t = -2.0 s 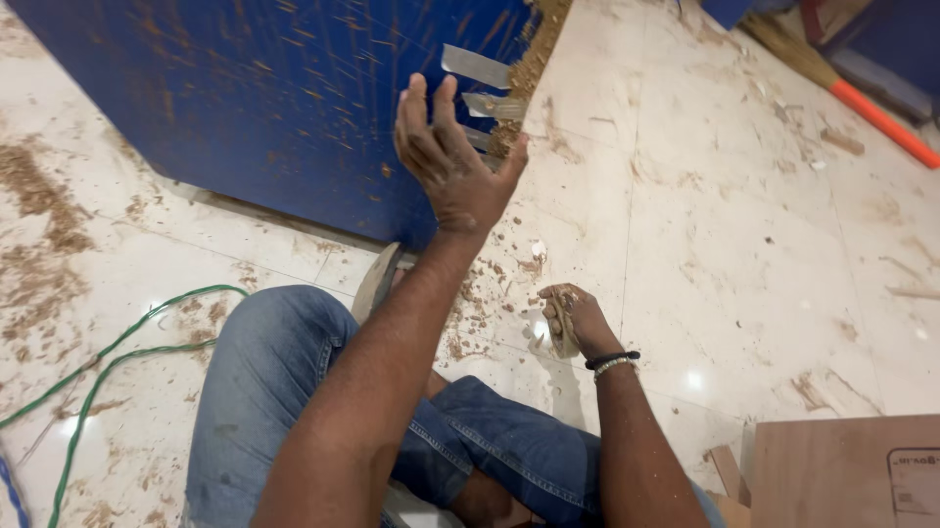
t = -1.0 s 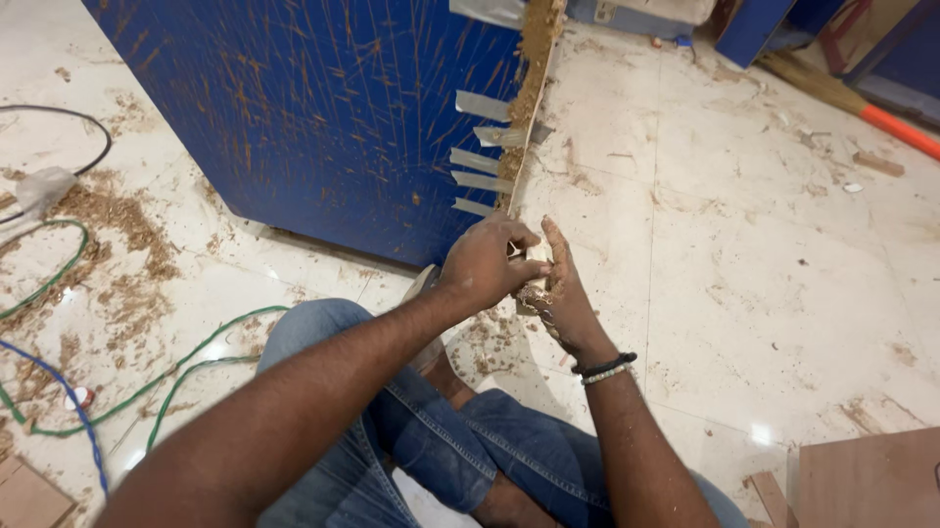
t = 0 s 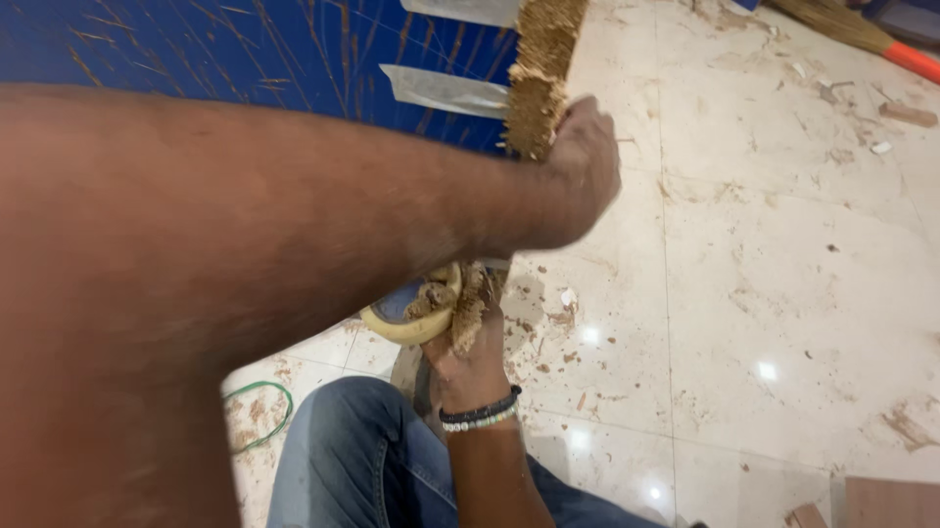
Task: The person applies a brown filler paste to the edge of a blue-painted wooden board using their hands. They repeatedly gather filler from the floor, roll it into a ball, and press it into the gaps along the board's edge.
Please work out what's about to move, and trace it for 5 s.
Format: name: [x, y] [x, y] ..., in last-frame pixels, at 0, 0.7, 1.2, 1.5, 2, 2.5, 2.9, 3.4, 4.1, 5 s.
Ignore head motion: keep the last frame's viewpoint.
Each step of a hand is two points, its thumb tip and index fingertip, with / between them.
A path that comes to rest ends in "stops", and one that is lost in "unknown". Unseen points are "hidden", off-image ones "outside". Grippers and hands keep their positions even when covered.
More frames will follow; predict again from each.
roll of masking tape: [411, 305] [407, 323] [463, 363] [614, 369] [579, 398] stops
left hand: [525, 194]/[575, 157] [471, 247]/[515, 218] [459, 228]/[514, 194] [458, 225]/[524, 195] [487, 373]/[497, 367] [567, 424]/[560, 401] [545, 417]/[522, 395] [550, 408]/[528, 382] [549, 405]/[531, 382] [549, 419]/[529, 405]
right hand: [447, 283]/[455, 258] [465, 291]/[458, 263] [510, 316]/[476, 298] [577, 351]/[614, 321] [576, 325]/[581, 305] [551, 266]/[570, 232] [541, 240]/[585, 205] [547, 224]/[598, 155] [747, 51]/[736, 51] [605, 157]/[609, 132]

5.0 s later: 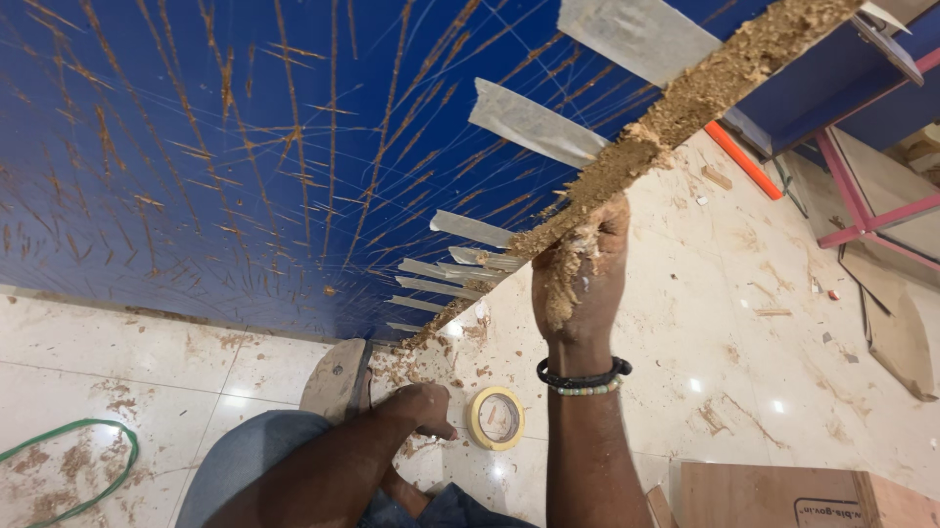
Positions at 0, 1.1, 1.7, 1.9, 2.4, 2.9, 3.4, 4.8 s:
left hand: [453, 438]/[431, 423] [451, 430]/[428, 413] [448, 427]/[419, 409] [447, 428]/[419, 408] [448, 429]/[424, 407] [443, 430]/[418, 410] [449, 427]/[425, 407] [587, 412]/[540, 351]
right hand: [588, 208]/[588, 182] [625, 205]/[634, 213] [543, 247]/[555, 251] [536, 253]/[547, 253] [714, 128]/[734, 176] [539, 217]/[598, 175] outside [550, 362]/[491, 328]

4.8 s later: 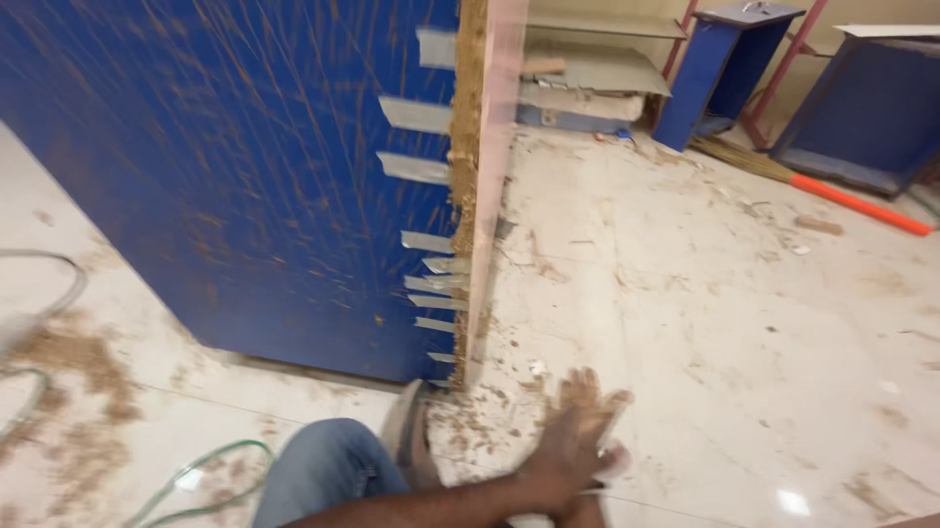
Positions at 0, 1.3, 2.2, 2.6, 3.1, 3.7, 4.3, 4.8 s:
left hand: [619, 437]/[581, 391] [565, 389]/[574, 399] [615, 446]/[615, 473] [549, 410]/[567, 368] [583, 407]/[600, 408] [579, 403]/[603, 414] [572, 399]/[592, 418] [605, 431]/[620, 471]
right hand: [595, 404]/[541, 380] [582, 426]/[564, 405] [564, 432]/[571, 430] [550, 419]/[585, 423] [547, 428]/[560, 415] [577, 428]/[567, 410] [603, 444]/[576, 427] [617, 459]/[597, 453]

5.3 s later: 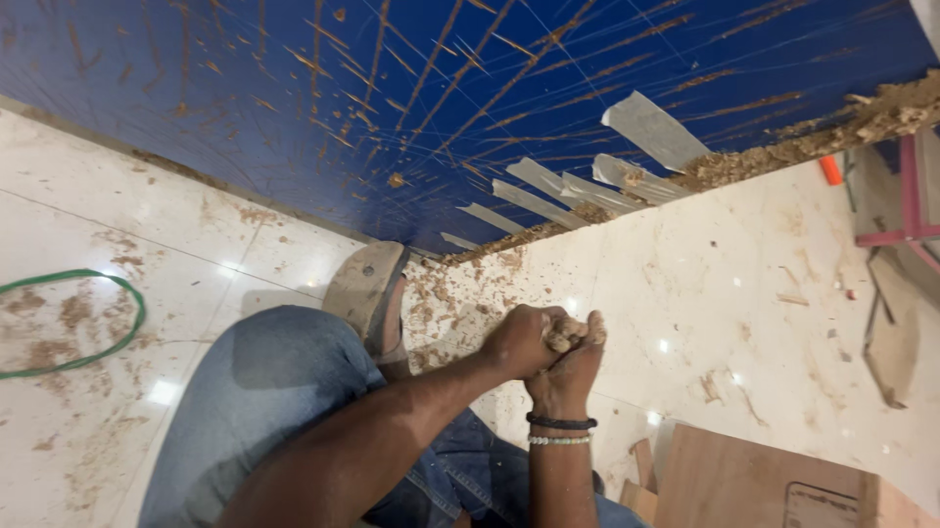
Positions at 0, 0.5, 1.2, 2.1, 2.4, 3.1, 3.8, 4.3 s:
left hand: [575, 344]/[568, 331] [591, 320]/[552, 291] [585, 327]/[561, 316] [593, 396]/[567, 326] [561, 292]/[559, 283] [587, 333]/[577, 289] [571, 318]/[590, 328] [598, 371]/[599, 318]
right hand: [598, 315]/[573, 326] [613, 318]/[562, 287] [602, 313]/[560, 283] [635, 301]/[585, 270] [585, 394]/[540, 335] [626, 382]/[545, 325] [579, 307]/[595, 276] [655, 331]/[612, 264]

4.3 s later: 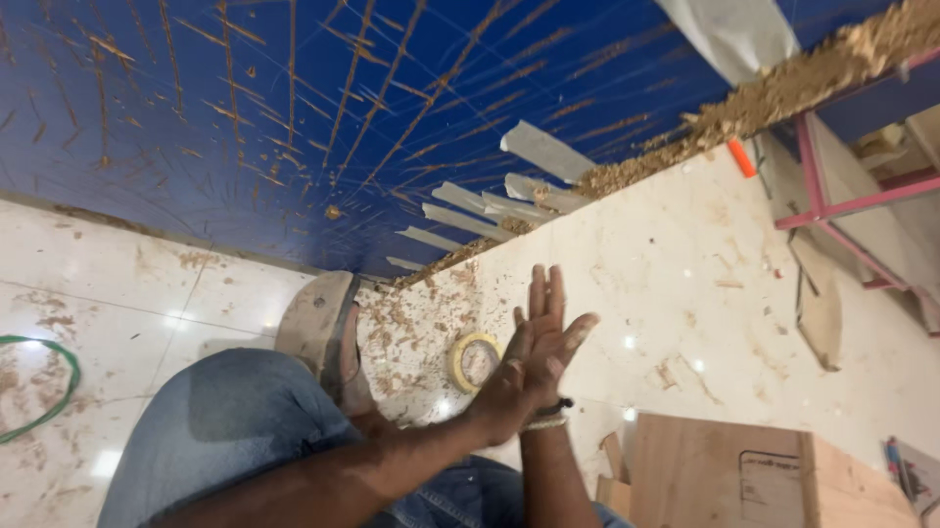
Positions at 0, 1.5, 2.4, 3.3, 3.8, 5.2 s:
left hand: [552, 373]/[550, 322] [533, 371]/[527, 364] [517, 330]/[520, 312] [509, 363]/[507, 375] [512, 382]/[505, 332] [528, 386]/[512, 348]
right hand: [600, 328]/[557, 270] [562, 403]/[552, 361] [545, 334]/[506, 306] [483, 359]/[473, 340] [484, 337]/[501, 320] [541, 356]/[503, 329]

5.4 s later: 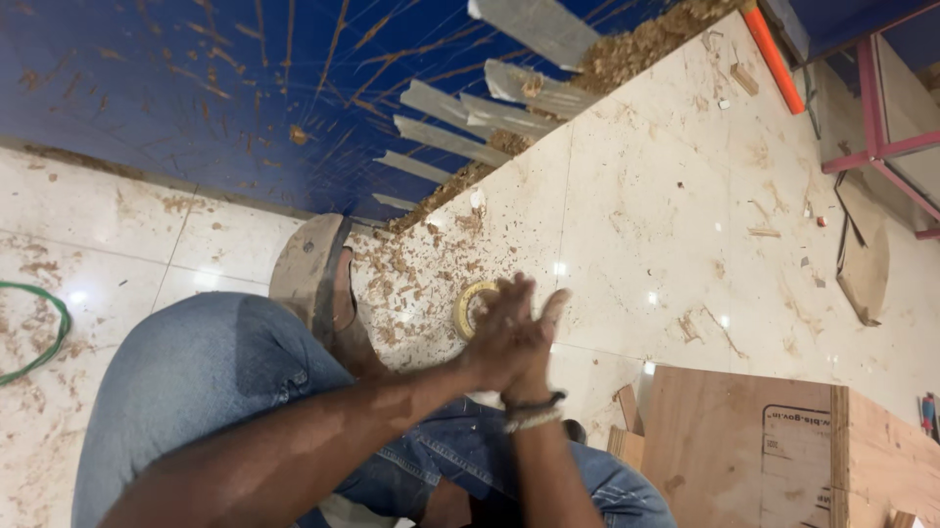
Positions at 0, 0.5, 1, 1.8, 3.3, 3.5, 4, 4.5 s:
roll of masking tape: [479, 309] [479, 309] [481, 311] [484, 312] [517, 289] [498, 276] [430, 267] [421, 304]
left hand: [551, 330]/[528, 275] [563, 370]/[563, 297] [533, 267]/[539, 249] [493, 201]/[498, 203] [506, 266]/[494, 273] [490, 256]/[467, 244] [417, 266]/[402, 238] [397, 262]/[397, 264]
right hand: [569, 309]/[521, 282] [589, 290]/[526, 258] [532, 331]/[525, 265] [471, 339]/[482, 312] [516, 306]/[532, 278] [496, 305]/[510, 270] [432, 300]/[442, 261] [426, 310]/[435, 259]

